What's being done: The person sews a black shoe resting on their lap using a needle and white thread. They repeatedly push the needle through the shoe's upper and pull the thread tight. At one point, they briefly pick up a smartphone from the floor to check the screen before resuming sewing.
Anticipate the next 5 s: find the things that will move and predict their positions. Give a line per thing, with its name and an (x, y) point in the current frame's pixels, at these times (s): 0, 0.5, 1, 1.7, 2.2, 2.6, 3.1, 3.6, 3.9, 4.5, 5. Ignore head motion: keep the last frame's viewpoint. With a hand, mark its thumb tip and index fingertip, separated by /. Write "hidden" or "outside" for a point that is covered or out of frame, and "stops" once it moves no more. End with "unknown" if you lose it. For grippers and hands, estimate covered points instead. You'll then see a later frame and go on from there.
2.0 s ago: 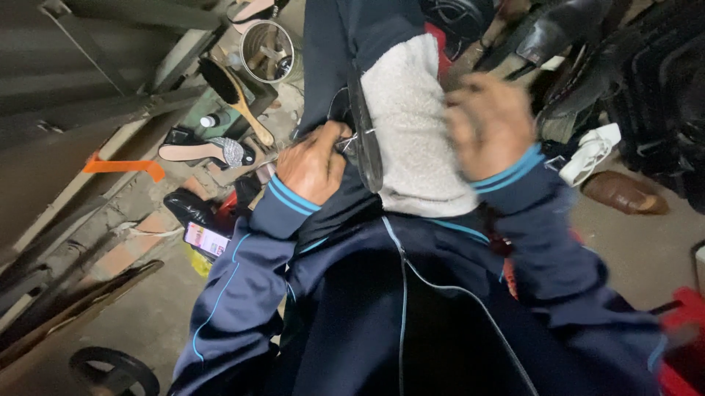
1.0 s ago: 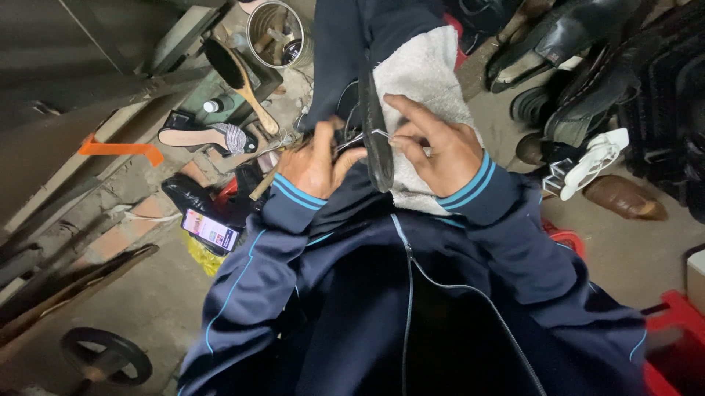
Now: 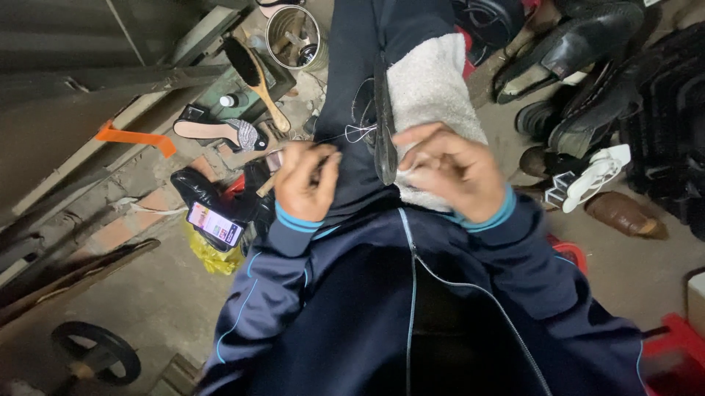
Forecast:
black sandal: (381, 117) (380, 113) (383, 115) (382, 117) (382, 117) (382, 117) (393, 116) (415, 113) (436, 133) (629, 206) (574, 214)
white thread: (357, 133) (353, 132) (368, 130) (242, 193) (368, 136) (345, 137) (370, 158) (341, 149) (467, 201) (593, 367) (514, 256)
sewing awl needle: hidden hidden hidden hidden hidden hidden hidden hidden hidden (428, 339) (391, 271)
left hand: (338, 157)/(336, 150) (369, 164)/(362, 178) (356, 132)/(355, 135) outside/(40, 292) (366, 153)/(357, 148) (323, 160)/(311, 127) (385, 163)/(397, 147) (415, 158)/(424, 142) (435, 222)/(455, 198) (437, 327)/(453, 311) (401, 258)/(414, 244)
right hand: (413, 173)/(415, 175) (374, 183)/(395, 134) (375, 178)/(402, 132) (455, 134)/(460, 142) (400, 133)/(402, 125) (423, 139)/(426, 178) (397, 180)/(425, 155) (434, 154)/(439, 158) (513, 195)/(474, 189) (694, 339)/outside (666, 309)/(625, 278)

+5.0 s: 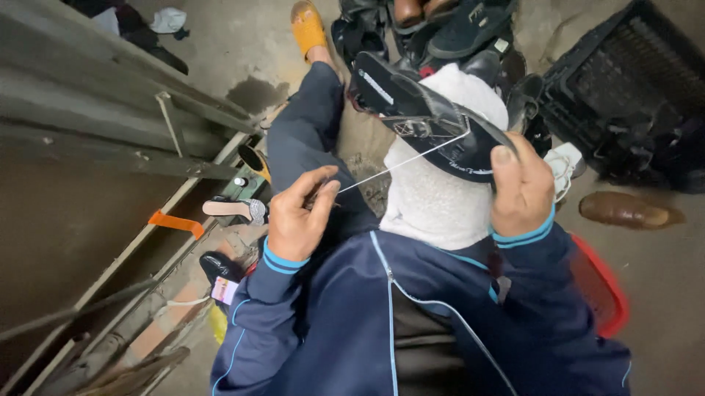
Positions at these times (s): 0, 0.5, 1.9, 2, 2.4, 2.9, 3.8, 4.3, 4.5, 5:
black sandal: (430, 119) (393, 120) (366, 116) (366, 116) (360, 113) (366, 108) (364, 109) (363, 109) (364, 109) (346, 118)
white thread: (408, 161) (404, 115) (374, 111) (375, 112) (373, 115) (382, 107) (382, 109) (382, 108) (382, 108) (347, 130)
sewing awl needle: (326, 196) (370, 107) hidden hidden hidden hidden (348, 136) (348, 136) (348, 136) hidden
left hand: (330, 183)/(335, 169) (362, 148)/(361, 110) (349, 142)/(366, 116) (350, 143)/(366, 116) (337, 132)/(357, 110) (348, 134)/(367, 107) (355, 145)/(369, 110) (355, 141)/(369, 111) (355, 139)/(369, 111) (312, 152)/(336, 129)
right hand: (506, 144)/(483, 145) (434, 143)/(431, 131) (403, 125)/(396, 120) (403, 128)/(396, 122) (401, 135)/(401, 120) (416, 104)/(406, 107) (412, 109)/(405, 108) (412, 110)/(406, 109) (412, 109)/(406, 107) (358, 152)/(368, 131)

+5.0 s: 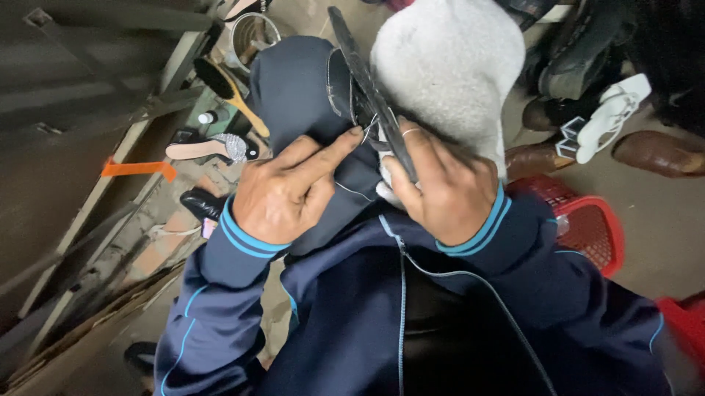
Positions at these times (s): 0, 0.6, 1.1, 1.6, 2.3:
black sandal: (367, 93) (367, 91) (317, 103) (326, 98) (337, 89)
white thread: (370, 125) (371, 131) (325, 128) (335, 113) (349, 105)
sewing awl needle: hidden hidden (290, 135) (313, 121) (317, 115)
left hand: (317, 162)/(353, 130) (330, 147)/(359, 123) (284, 142)/(283, 133) (303, 129)/(298, 127) (334, 137)/(311, 109)
right hand: (384, 158)/(402, 126) (369, 165)/(391, 127) (396, 156)/(394, 114) (346, 122)/(356, 112) (367, 121)/(350, 92)

